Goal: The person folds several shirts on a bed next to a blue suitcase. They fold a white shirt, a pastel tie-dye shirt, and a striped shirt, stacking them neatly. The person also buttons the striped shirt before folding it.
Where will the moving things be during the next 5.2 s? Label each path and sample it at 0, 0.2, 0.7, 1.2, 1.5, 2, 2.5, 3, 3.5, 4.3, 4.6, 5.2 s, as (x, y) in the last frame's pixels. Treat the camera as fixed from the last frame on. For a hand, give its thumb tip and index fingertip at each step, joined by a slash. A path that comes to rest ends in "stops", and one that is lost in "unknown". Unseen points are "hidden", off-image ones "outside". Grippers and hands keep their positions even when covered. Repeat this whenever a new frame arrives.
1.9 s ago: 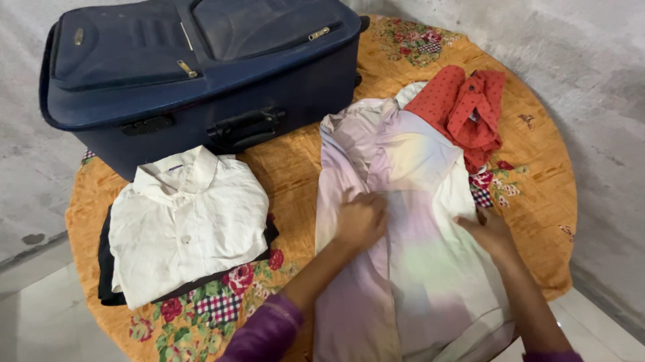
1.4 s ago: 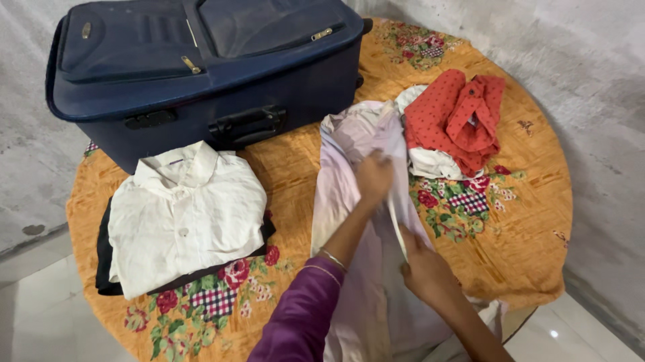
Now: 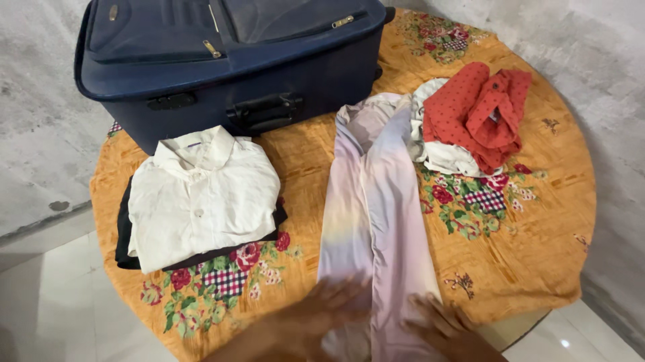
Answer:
pastel tie-dye shirt: (376, 231) (374, 226) (374, 193) (379, 183) (379, 181) (376, 178) (374, 179) (377, 224) (370, 202) (366, 197) stops
left hand: (334, 359)/(371, 310) (338, 346)/(358, 330) (349, 247)/(365, 245) (338, 193)/(345, 183) (335, 185)/(340, 177) (342, 186)/(325, 166) (333, 246)/(341, 236) (329, 198)/(333, 180) (322, 168)/(315, 147) (320, 185)/(318, 172) (330, 182)/(326, 164) (330, 185)/(326, 167)
right hand: (423, 347)/(402, 322) (428, 344)/(408, 328) (439, 247)/(426, 246) (419, 200)/(419, 177) (419, 189)/(416, 175) (416, 191)/(423, 173) (424, 248)/(409, 238) (447, 218)/(431, 208) (410, 181)/(418, 154) (412, 203)/(417, 181) (407, 192)/(417, 172) (394, 189)/(421, 172)

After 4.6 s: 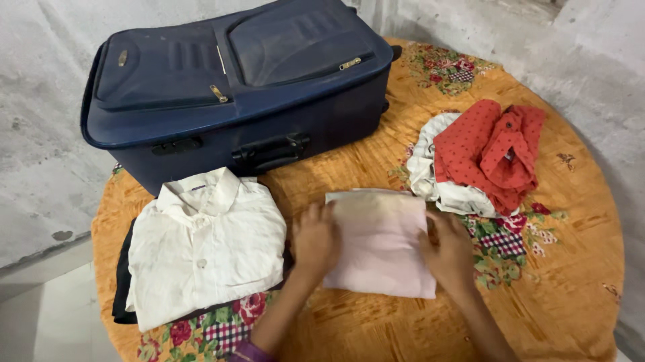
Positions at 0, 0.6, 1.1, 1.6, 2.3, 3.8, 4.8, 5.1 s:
pastel tie-dye shirt: (378, 243) (374, 242) (377, 245) (415, 238) (387, 266) (213, 232) (217, 230) (213, 236)
left hand: (337, 226)/(332, 206) (337, 229)/(332, 210) (316, 222)/(319, 211) (313, 217)/(317, 211) (318, 214)/(326, 217) (123, 214)/(123, 204) (194, 222)/(172, 198) (192, 226)/(170, 201)
right hand: (419, 236)/(429, 214) (405, 232)/(432, 212) (402, 231)/(402, 212) (435, 223)/(438, 217) (383, 237)/(384, 217) (229, 186)/(248, 167) (198, 224)/(205, 190) (199, 228)/(204, 194)

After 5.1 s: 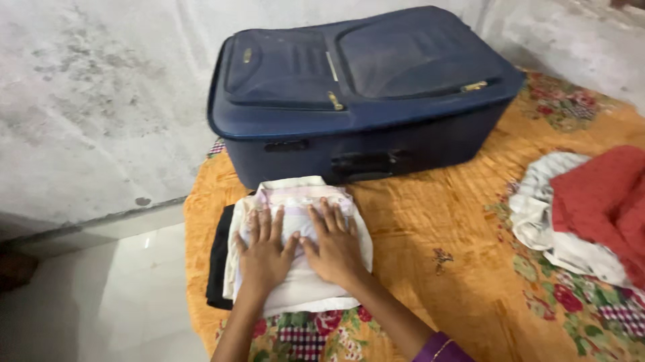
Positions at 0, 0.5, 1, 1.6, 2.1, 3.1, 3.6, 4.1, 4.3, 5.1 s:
white and grey striped shirt: (544, 223) (544, 223) (570, 229) (575, 226) (557, 199) (564, 236) (475, 345) (451, 333) (474, 338) (540, 262)
red dotted shirt: (605, 206) (605, 206) (605, 206) outside outside stops
left hand: (294, 238)/(276, 209) (318, 233)/(302, 203) (528, 244)/(524, 230) (535, 230)/(532, 217) (456, 179)/(462, 171) (466, 192)/(485, 182) (420, 199)/(435, 186) (436, 196)/(452, 178) (456, 195)/(482, 184) (450, 171)/(440, 137)
right hand: (302, 242)/(311, 209) (397, 266)/(396, 250) (595, 260)/(617, 247) (638, 188)/outside (602, 211)/(631, 185) (541, 278)/(559, 256) (464, 320)/(458, 298) outside (493, 288)/(493, 260) outside

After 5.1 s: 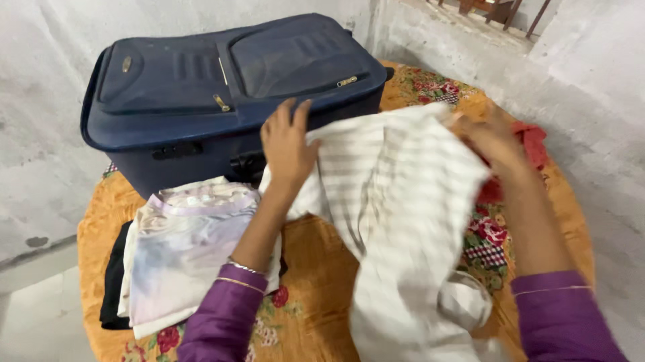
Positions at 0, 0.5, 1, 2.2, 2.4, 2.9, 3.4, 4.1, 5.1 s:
white and grey striped shirt: (403, 216) (377, 235) (441, 215) (363, 273) (364, 270) (374, 292) (376, 260) (375, 245) (369, 249)
left hand: (324, 150)/(310, 121) (339, 257)/(325, 235) (379, 231)/(355, 214) (281, 341)/(266, 322) (297, 326)/(283, 298) (283, 350)/(272, 343) (370, 194)/(371, 196) (381, 195)/(372, 190) (358, 186)/(359, 185)
right hand: (459, 123)/(481, 112) (401, 309)/(393, 287) unknown

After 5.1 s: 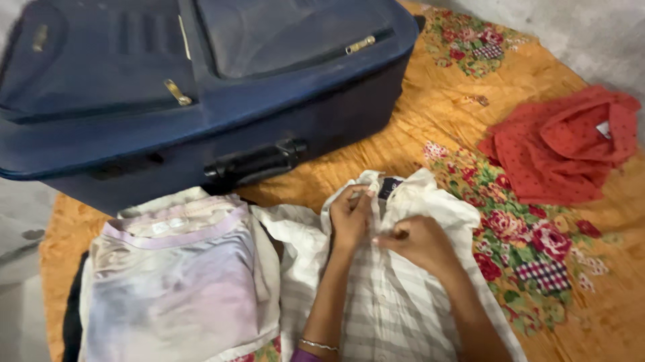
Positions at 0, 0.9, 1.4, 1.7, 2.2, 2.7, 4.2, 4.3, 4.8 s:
white and grey striped shirt: (388, 277) (386, 276) (391, 276) (394, 291) (403, 293) (399, 288) (399, 292) (396, 290) (404, 294)
left hand: (371, 193)/(372, 191) (388, 232)/(387, 231) (382, 216)/(378, 212) (384, 215)/(379, 212) (399, 235)/(388, 242) (389, 253)/(391, 248) (396, 295)/(390, 288) (398, 302)/(389, 292) (401, 293)/(402, 287)
right hand: (386, 233)/(401, 237) (399, 227)/(397, 223) (406, 220)/(413, 219) (390, 278)/(400, 276) (407, 243)/(405, 239) (402, 249)/(401, 247) (396, 286)/(401, 286) (401, 286)/(405, 288) (415, 284)/(414, 291)

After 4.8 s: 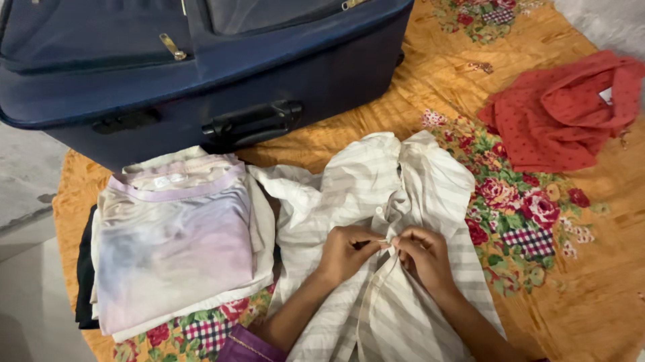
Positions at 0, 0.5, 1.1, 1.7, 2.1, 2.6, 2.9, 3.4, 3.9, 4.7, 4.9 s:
white and grey striped shirt: (386, 246) (383, 252) (380, 250) (382, 247) (381, 249) (380, 250) (379, 254) (380, 253) (377, 255) (381, 265) (383, 266)
left hand: (382, 244)/(384, 239) (357, 204)/(353, 200) (368, 257)/(356, 242) (370, 248)/(373, 243) (357, 232)/(360, 226) (362, 244)/(366, 224) (359, 266)/(375, 231) (357, 269)/(373, 236) (342, 338)/(365, 334) (360, 317)/(350, 319) (379, 233)/(367, 240)
right hand: (398, 239)/(397, 246) (413, 206)/(419, 212) (368, 250)/(376, 250) (388, 244)/(386, 247) (380, 240)/(384, 249) (364, 266)/(368, 264) (372, 261)/(371, 260) (369, 259)/(374, 265) (409, 346)/(405, 346) (403, 310)/(403, 314) (395, 215)/(398, 225)

